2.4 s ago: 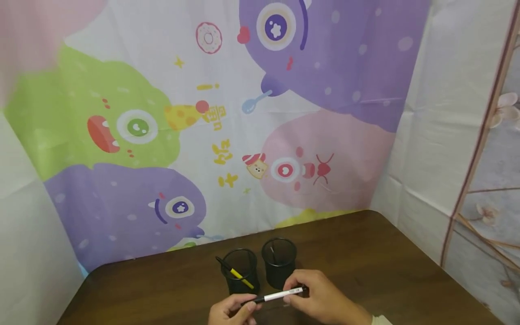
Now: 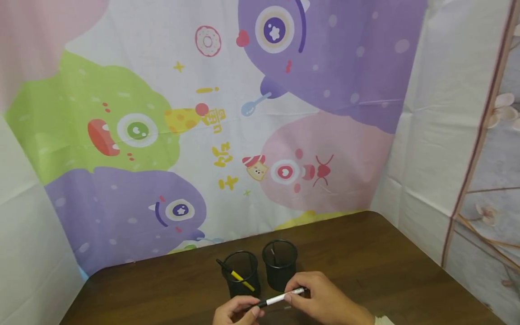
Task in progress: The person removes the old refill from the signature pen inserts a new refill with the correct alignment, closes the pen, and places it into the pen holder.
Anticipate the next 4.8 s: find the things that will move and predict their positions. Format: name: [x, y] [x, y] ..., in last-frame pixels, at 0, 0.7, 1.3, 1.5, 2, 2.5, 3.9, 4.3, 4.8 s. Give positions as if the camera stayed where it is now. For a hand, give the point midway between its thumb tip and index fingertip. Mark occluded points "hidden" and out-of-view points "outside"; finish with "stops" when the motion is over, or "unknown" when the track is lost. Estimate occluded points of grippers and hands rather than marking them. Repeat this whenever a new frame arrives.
black and white pen: [277, 299] [275, 306] [275, 306] [275, 305] [278, 307] [280, 310] [273, 305] stops
left hand: [258, 297] [268, 302] [269, 302] [269, 303] [272, 305] [277, 306] [270, 301] [268, 300] [265, 299]

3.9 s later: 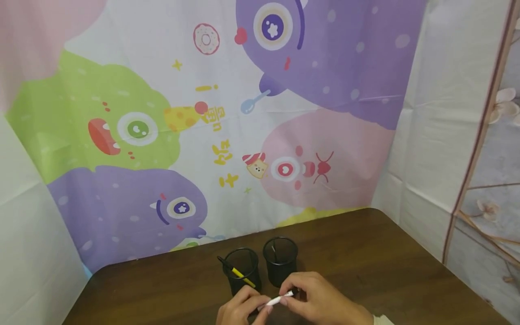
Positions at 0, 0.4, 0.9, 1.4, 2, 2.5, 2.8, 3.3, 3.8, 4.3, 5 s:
black and white pen: [273, 302] [272, 302] [270, 301] [264, 299] [261, 297] [255, 293] [245, 287] [230, 273] [225, 266] [226, 262] [231, 264]
left hand: [270, 297] [268, 297] [266, 295] [259, 291] [256, 286] [247, 280] [238, 274] [224, 261] [219, 255] [221, 252] [226, 252]

